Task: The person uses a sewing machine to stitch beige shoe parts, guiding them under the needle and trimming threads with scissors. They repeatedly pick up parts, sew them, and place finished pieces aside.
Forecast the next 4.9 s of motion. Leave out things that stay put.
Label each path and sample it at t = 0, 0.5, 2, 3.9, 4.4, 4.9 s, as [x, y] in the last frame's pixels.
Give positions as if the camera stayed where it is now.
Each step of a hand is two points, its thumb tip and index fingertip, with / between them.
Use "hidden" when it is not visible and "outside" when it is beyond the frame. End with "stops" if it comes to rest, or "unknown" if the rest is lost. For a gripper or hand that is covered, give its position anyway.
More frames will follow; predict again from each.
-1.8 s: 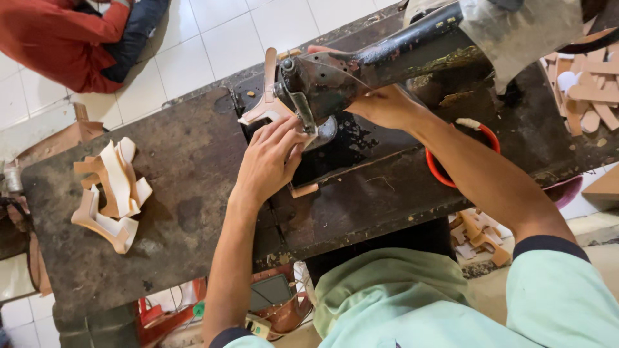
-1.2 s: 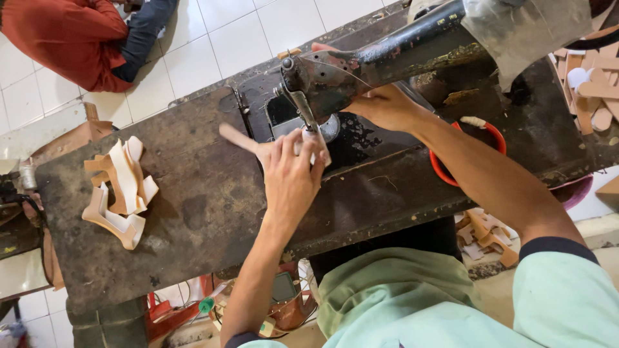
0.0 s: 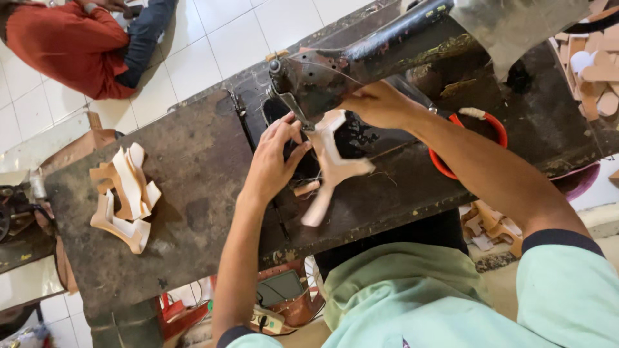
beige Y-shaped shoe part with strap: [332, 166] [330, 117] [264, 143] [241, 112] stops
beige shoe part with white lining: [129, 183] [129, 183] [129, 183] [129, 183] [53, 168] [317, 154]
left hand: [306, 144]/[298, 134] [312, 153]/[304, 151] [317, 154]/[305, 146] [218, 144]/[195, 138] [60, 181]/[66, 184] [303, 158]/[312, 154]
right hand: [339, 104]/[336, 111] [339, 101]/[332, 107] [329, 100]/[320, 100] [449, 113]/[458, 85] [343, 181]/[335, 160] [351, 139]/[347, 131]

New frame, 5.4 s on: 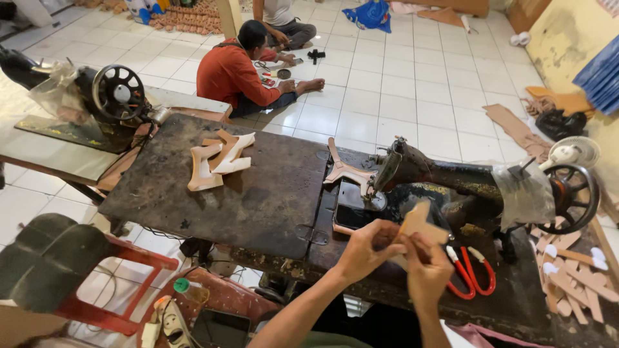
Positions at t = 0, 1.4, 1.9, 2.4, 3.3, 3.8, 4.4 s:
beige shoe part with white lining: [418, 230] [414, 238] [418, 240] [414, 242] [403, 224] [402, 229] [413, 231]
left hand: [399, 244]/[394, 230] [397, 258]/[394, 243] [395, 252]/[393, 242] [397, 255]/[393, 250] [388, 243]/[383, 238] [388, 255]/[385, 247] [387, 255]/[388, 247]
right hand: [408, 241]/[413, 238] [407, 245]/[410, 238] [410, 243]/[416, 234] [412, 246]/[415, 239] [394, 253]/[401, 241] [398, 259]/[397, 253] [394, 258]/[400, 251]

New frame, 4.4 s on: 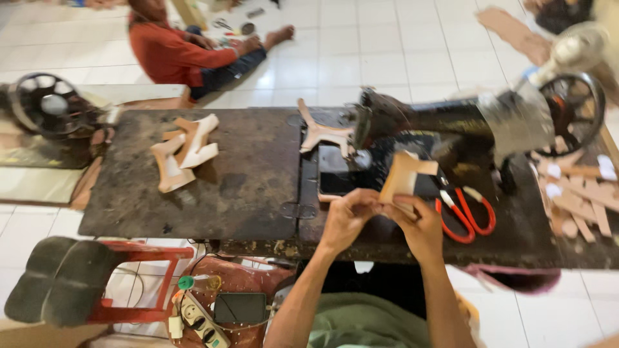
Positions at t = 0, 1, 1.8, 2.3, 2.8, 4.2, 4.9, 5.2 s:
beige shoe part with white lining: [402, 178] [403, 176] [397, 184] [396, 189] [398, 199] [397, 223] [392, 209] [375, 195]
left hand: [380, 207]/[380, 199] [383, 206]/[381, 198] [386, 208]/[383, 199] [386, 210]/[383, 201] [385, 212]/[382, 203] [381, 209]/[383, 201] [369, 201]/[368, 193] [352, 198]/[354, 188]
right hand: [389, 208]/[394, 199] [397, 201]/[398, 202] [399, 204]/[397, 196] [399, 201]/[398, 194] [398, 207]/[397, 201] [390, 214]/[391, 203] [388, 191]/[402, 190] [356, 184]/[370, 174]

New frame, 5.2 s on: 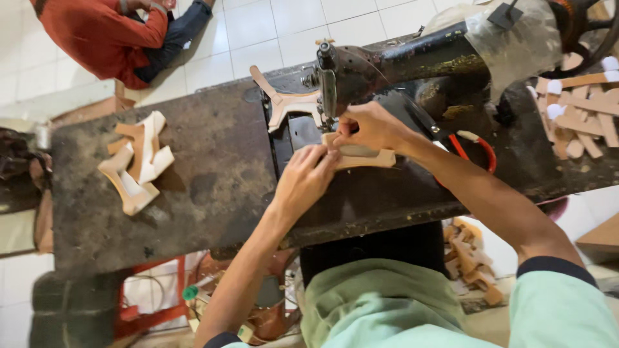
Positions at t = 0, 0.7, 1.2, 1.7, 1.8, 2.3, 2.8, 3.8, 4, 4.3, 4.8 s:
beige Y-shaped shoe part with strap: [285, 102] [285, 102] [285, 102] [285, 102] [285, 102] [286, 80] [283, 84] outside [416, 192] [246, 156] [271, 60]
beige shoe part with white lining: [359, 155] [356, 148] [356, 144] [354, 138] [354, 137] [347, 133] stops
red-handled scissors: [448, 142] [448, 142] [448, 142] [448, 142] [445, 145] [400, 136] [414, 133] [446, 141] stops
left hand: [334, 163]/[335, 152] [331, 160]/[331, 150] [328, 157]/[328, 147] [325, 150]/[321, 142] [323, 149]/[320, 141] [308, 89]/[307, 72] [280, 69]/[280, 64] [408, 192]/[409, 181] [403, 215]/[402, 180] [269, 135]/[265, 120] [258, 51]/[252, 57]
right hand: [336, 145]/[350, 131] [341, 102]/[341, 60] [355, 120]/[364, 121] [442, 171]/[454, 140] [446, 180]/[457, 143] [375, 153]/[396, 130] [397, 153]/[413, 132] outside [450, 239]/[441, 230] [402, 176]/[413, 159] [420, 159]/[431, 140]

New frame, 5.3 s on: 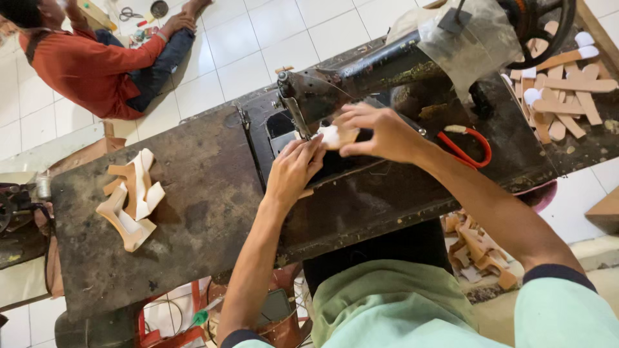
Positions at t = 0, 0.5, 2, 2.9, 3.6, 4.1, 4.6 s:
beige shoe part with white lining: [334, 136] [333, 128] [330, 144] [326, 154] [322, 150] [321, 149] [320, 143]
left hand: [321, 154]/[319, 135] [320, 149]/[319, 131] [340, 170]/[341, 149] [315, 170]/[314, 161] [322, 185]/[322, 169] [315, 180]/[321, 161] [306, 169]/[316, 153]
right hand: [343, 156]/[344, 126] [336, 141]/[335, 128] [335, 123]/[332, 122] [337, 147]/[346, 145] [347, 178]/[345, 171] [346, 172]/[341, 162] [346, 171]/[331, 159]

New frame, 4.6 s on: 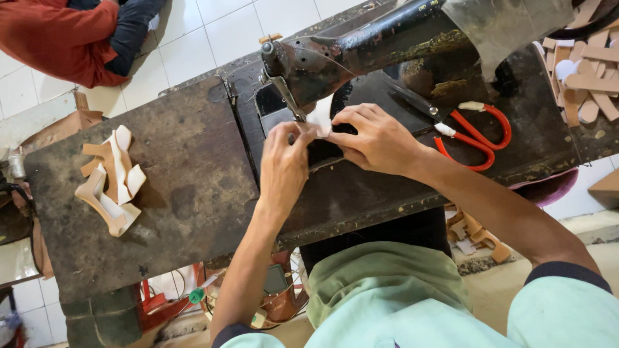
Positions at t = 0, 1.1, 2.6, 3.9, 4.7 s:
beige shoe part with white lining: [317, 119] [319, 114] [276, 136] [262, 93] [283, 148]
left hand: [301, 147]/[313, 129] [306, 134]/[298, 125] [313, 136]/[292, 127] [249, 100]/[234, 95] [284, 175]/[242, 163]
right hand: [346, 150]/[330, 137] [329, 103]/[346, 109] [324, 103]/[323, 105] outside [326, 111]/[323, 93]

